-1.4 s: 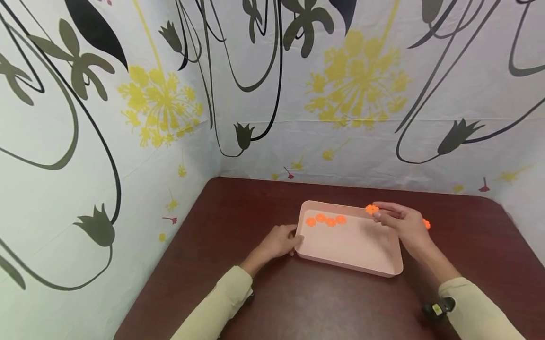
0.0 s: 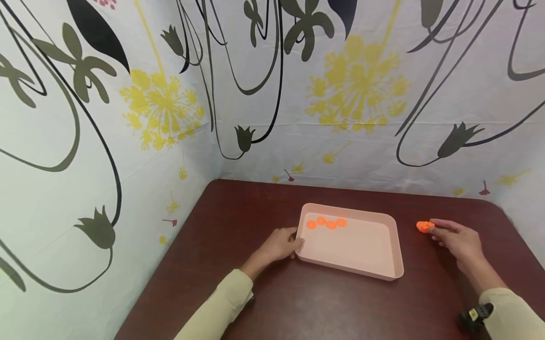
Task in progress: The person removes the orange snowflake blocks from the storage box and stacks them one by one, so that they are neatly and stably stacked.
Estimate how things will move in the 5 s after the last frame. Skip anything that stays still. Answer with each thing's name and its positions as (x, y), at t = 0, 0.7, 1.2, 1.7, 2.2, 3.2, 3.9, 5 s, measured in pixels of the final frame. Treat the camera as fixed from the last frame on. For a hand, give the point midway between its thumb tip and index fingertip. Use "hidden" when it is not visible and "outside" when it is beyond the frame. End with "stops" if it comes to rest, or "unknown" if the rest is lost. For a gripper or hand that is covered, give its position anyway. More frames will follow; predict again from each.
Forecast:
right hand: (434, 224) (433, 225) (433, 225) (424, 216) (376, 213) (349, 223) (348, 226) (351, 228)

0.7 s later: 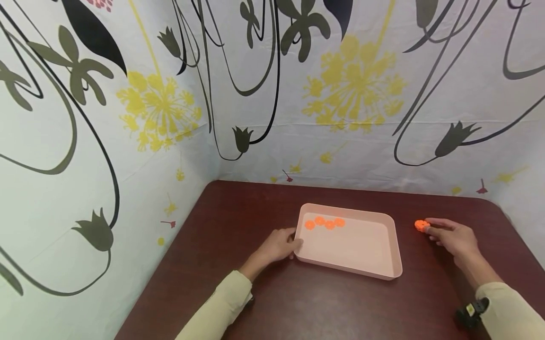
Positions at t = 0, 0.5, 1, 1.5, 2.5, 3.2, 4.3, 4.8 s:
orange snowflake block: (340, 222) (340, 222) (340, 222) (340, 222) (341, 223) (341, 225) (343, 227) (354, 222)
right hand: (432, 224) (432, 224) (422, 215) (374, 213) (347, 223) (346, 226) (349, 228) (362, 222)

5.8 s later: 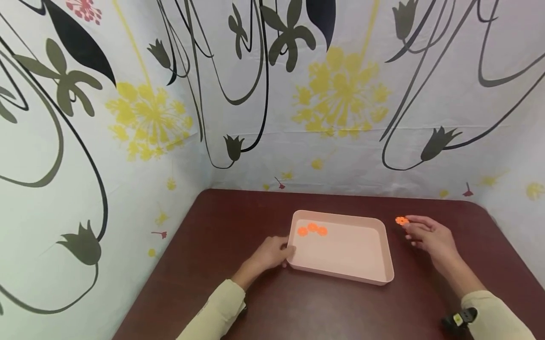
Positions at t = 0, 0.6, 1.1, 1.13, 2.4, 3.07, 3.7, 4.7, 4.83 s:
orange snowflake block: (402, 220) (413, 228) (412, 228) (412, 228) hidden (412, 227) stops
right hand: (408, 220) (419, 227) (419, 226) (419, 227) (393, 211) (351, 222) (332, 230) stops

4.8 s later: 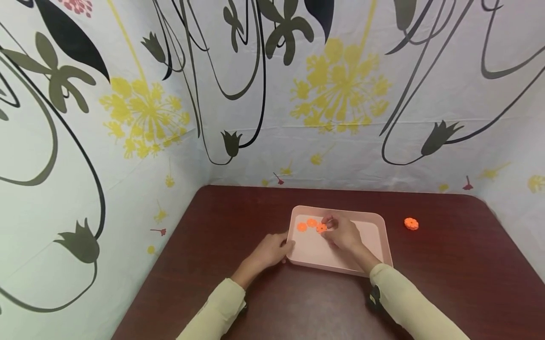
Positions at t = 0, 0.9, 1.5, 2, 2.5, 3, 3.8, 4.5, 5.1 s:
orange snowflake block: (321, 228) (322, 225) (344, 217) (385, 214) (404, 217) (412, 221) stops
right hand: (328, 229) (330, 224) (354, 215) (393, 213) (412, 216) (420, 220) (419, 221) (416, 219) (367, 212)

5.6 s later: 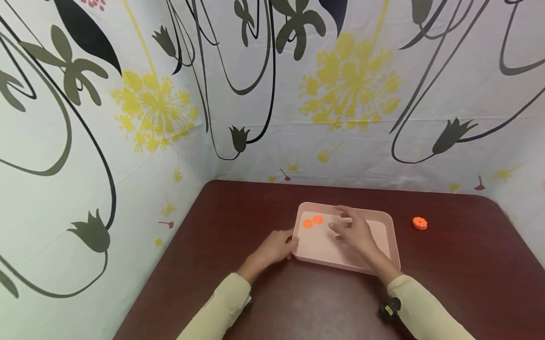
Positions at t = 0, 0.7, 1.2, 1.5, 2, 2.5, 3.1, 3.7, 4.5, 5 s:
orange snowflake block: (318, 220) (318, 220) (319, 219) (318, 220) (320, 220) (322, 220) (321, 219) (331, 208) (393, 207) (419, 213)
right hand: (337, 214) (327, 219) (323, 219) (323, 220) (325, 222) (326, 221) (328, 219) (339, 208) (401, 207) (427, 213)

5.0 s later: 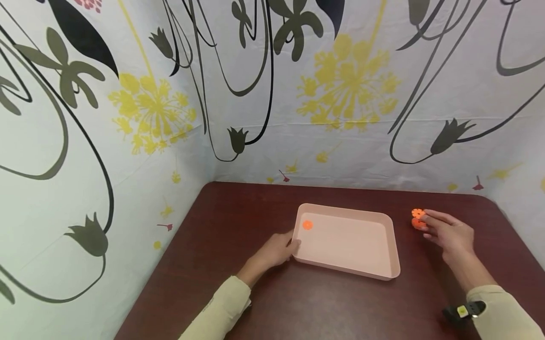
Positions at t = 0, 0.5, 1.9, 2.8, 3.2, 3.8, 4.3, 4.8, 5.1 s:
right hand: (426, 213) (430, 220) (411, 213) (334, 222) (320, 225) stops

